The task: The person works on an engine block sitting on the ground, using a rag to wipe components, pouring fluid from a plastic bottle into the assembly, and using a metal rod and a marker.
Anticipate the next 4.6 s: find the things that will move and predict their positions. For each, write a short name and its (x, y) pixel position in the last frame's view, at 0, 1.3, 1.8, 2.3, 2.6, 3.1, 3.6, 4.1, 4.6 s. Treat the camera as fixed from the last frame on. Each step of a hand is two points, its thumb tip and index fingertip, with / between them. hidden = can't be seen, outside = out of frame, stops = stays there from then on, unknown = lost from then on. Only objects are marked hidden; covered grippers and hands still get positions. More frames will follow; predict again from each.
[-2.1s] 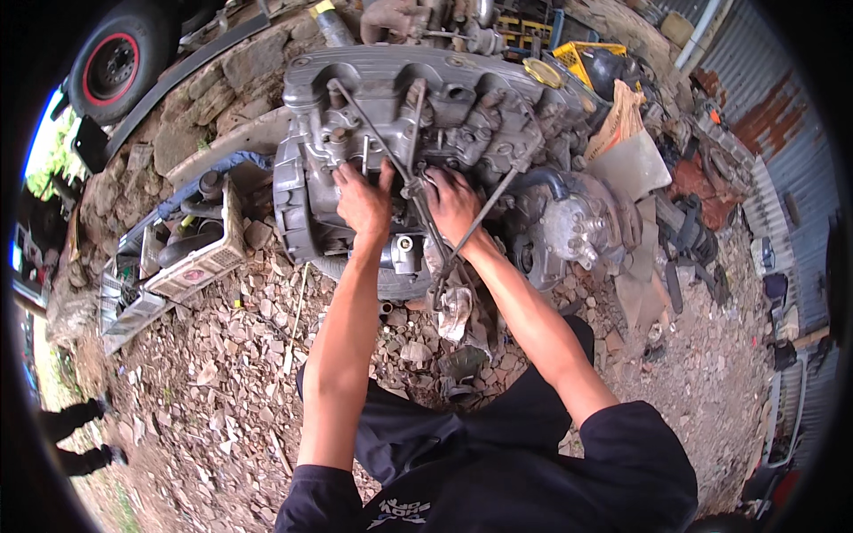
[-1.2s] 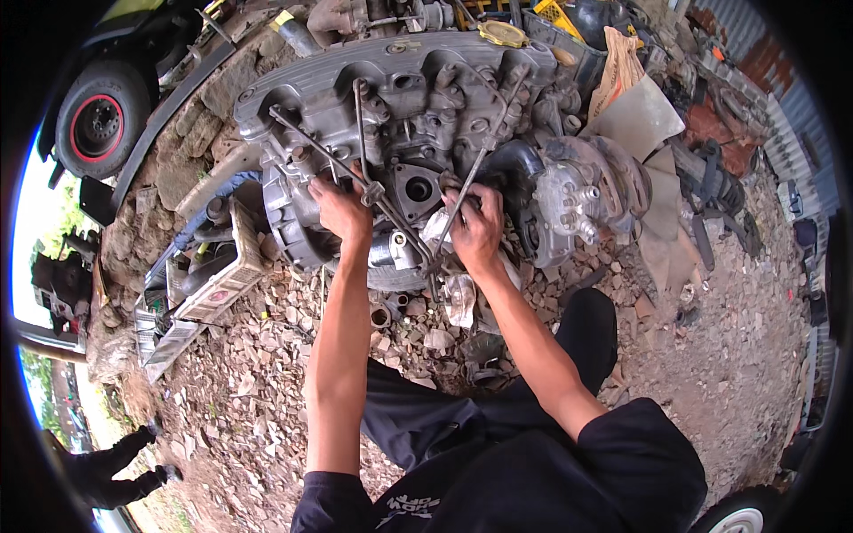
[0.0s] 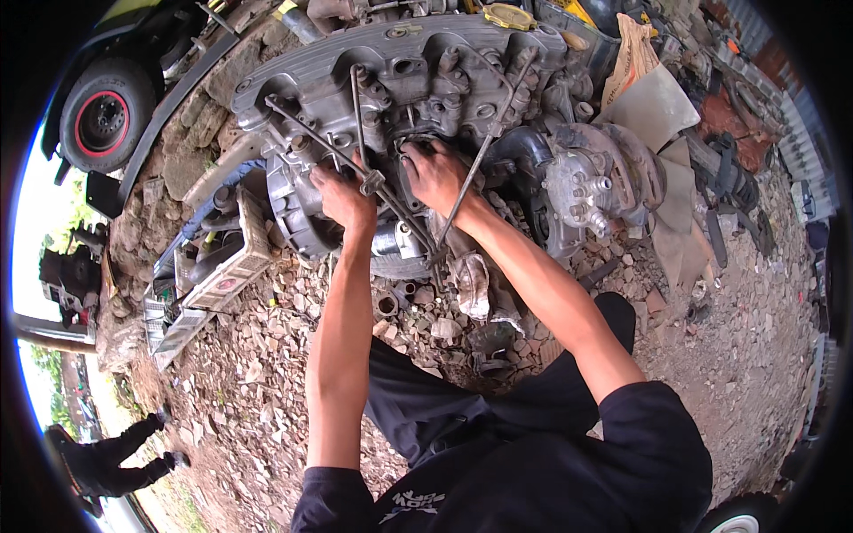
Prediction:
dirty white-grey rag: (467, 266) (464, 263) (459, 255) (463, 255) (462, 243) (452, 235) (466, 249) (456, 275) (459, 251)
right hand: (406, 164)/(405, 150) (426, 177)/(434, 153) (431, 171)/(434, 151) (450, 161)/(450, 153) (453, 170)/(460, 158) (459, 171)/(465, 162) (460, 175)/(465, 164) (405, 170)/(407, 152) (463, 183)/(456, 167)

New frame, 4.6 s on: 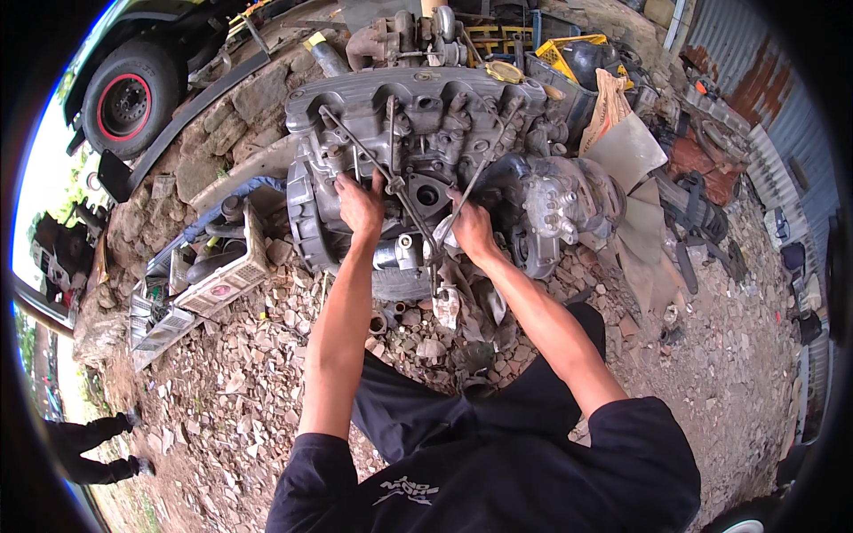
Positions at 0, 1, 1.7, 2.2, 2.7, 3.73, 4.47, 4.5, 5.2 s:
dirty white-grey rag: (449, 266) (469, 278) (495, 275) (529, 297) (527, 306) (518, 370) (513, 347) stops
clear plastic bottle with blue cap: (473, 357) (473, 357) (473, 357) (473, 357) (480, 343) (473, 324) (574, 217) (577, 212) (570, 139)
thin pen-like metal rod: (356, 165) (407, 298) (435, 317) (478, 332) (470, 334) (449, 337) (427, 234) (424, 227) (460, 187)
left hand: (379, 172)/(346, 177) (419, 289)/(429, 296) (451, 319)/(450, 329) (481, 355)/(470, 342) (469, 365)/(461, 347) (473, 353)/(460, 328) (438, 217)/(463, 221) (436, 211)/(461, 215) (470, 184)/(475, 178)
right hand: (456, 208)/(452, 194) (462, 289)/(473, 246) (519, 265)/(519, 245) (570, 304)/(573, 297) (569, 318)/(560, 312) (498, 358)/(496, 334) (576, 223)/(569, 207) (579, 212)/(573, 200) (571, 157)/(577, 124)

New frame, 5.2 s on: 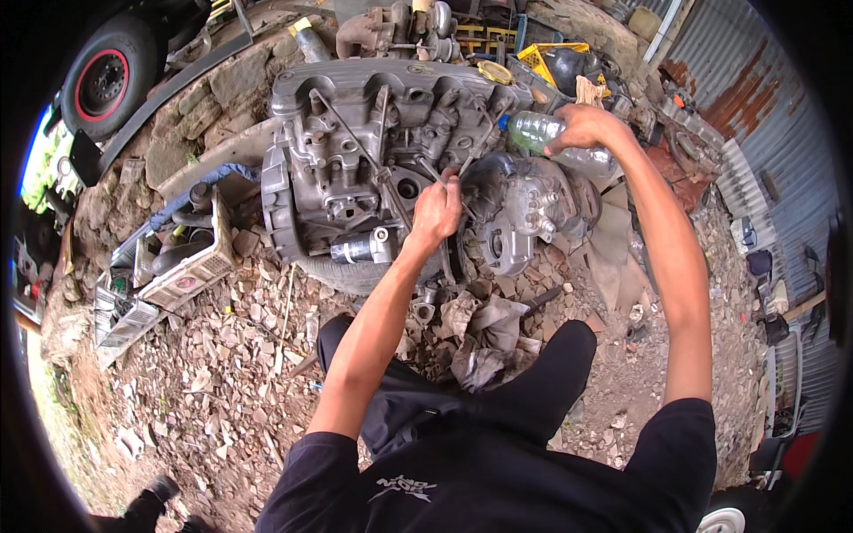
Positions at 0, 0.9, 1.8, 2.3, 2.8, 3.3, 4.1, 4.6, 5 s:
clear plastic bottle with blue cap: (557, 141) (551, 152) (581, 150) (626, 202) (563, 248) (438, 314) (398, 303) (400, 312) (460, 306)
thin pen-like metal rod: (441, 181) (446, 181) (443, 205) (444, 239) (474, 265) (502, 287) (460, 280) (453, 275) (491, 275)
left hand: (452, 179)/(456, 173) (457, 182)/(460, 174) (446, 187)/(480, 165) (423, 189)/(402, 175) (500, 257)/(454, 228) (425, 303)/(397, 301) (396, 300)/(365, 291) (400, 311)/(368, 294) (352, 251)/(329, 243)
right hand: (554, 159)/(561, 127) (553, 169)/(554, 135) (571, 163)/(562, 140) (505, 240)/(474, 207) (499, 285)/(494, 268) (506, 306)/(509, 298) (461, 301)/(464, 298) (453, 298)/(457, 291) (479, 280)/(479, 276)

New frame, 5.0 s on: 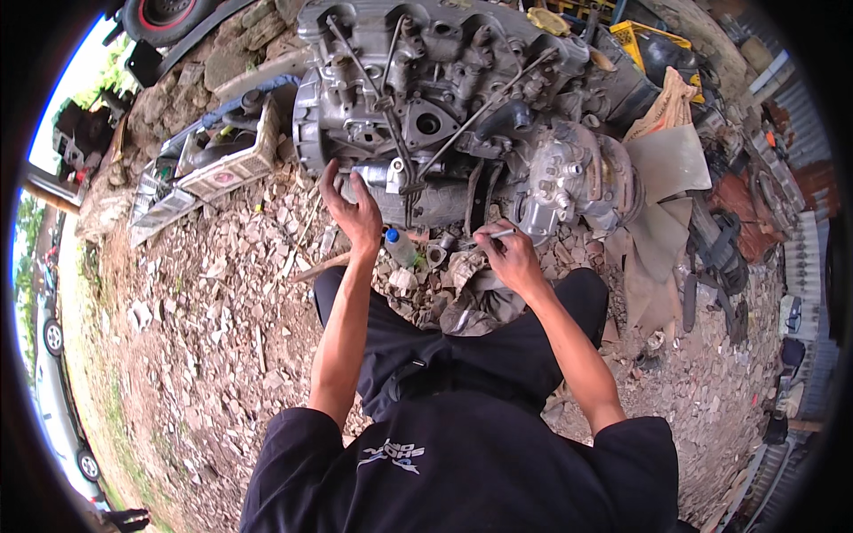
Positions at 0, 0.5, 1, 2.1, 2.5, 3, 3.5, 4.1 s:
thin pen-like metal rod: (493, 236) (583, 94) (557, 77) (561, 88) (555, 76) (562, 81) (551, 79) (562, 84)
left hand: (356, 174)/(336, 162) (488, 147)/(463, 112) (483, 149)/(456, 127) (477, 147)/(454, 131) stops
right hand: (477, 237)/(482, 233) (576, 92)/(574, 84) (548, 78)/(548, 72) (550, 88)/(549, 82) (546, 76)/(546, 70) (547, 80)/(543, 76) stops

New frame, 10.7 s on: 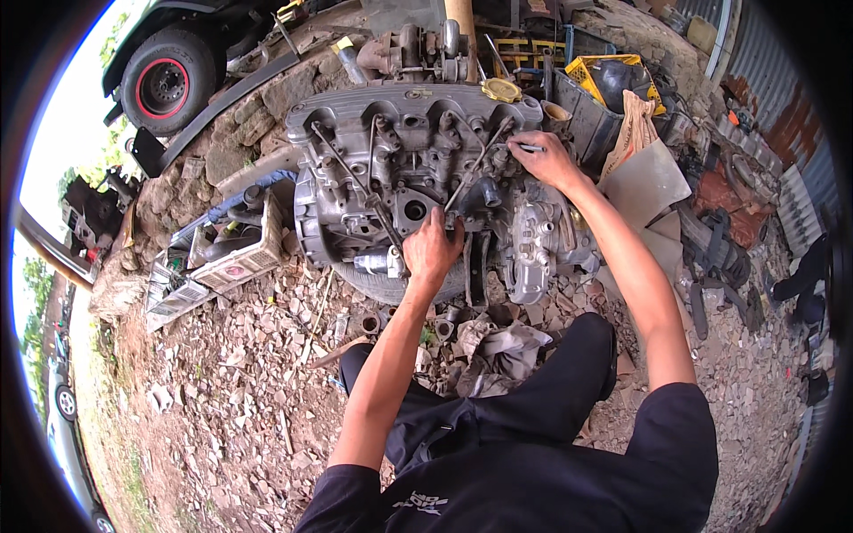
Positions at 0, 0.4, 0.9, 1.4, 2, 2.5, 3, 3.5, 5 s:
thin pen-like metal rod: (528, 147) (517, 141) (516, 138) (520, 158) (515, 169) (520, 168) (520, 163) (521, 149) (521, 159)
right hand: (511, 146)/(510, 140) (505, 142)/(506, 140) (503, 136)/(508, 135) (505, 152)/(504, 147) (496, 164)/(495, 159) (496, 163)/(495, 159) (501, 157)/(499, 154) (506, 144)/(503, 144) (505, 155)/(507, 146)

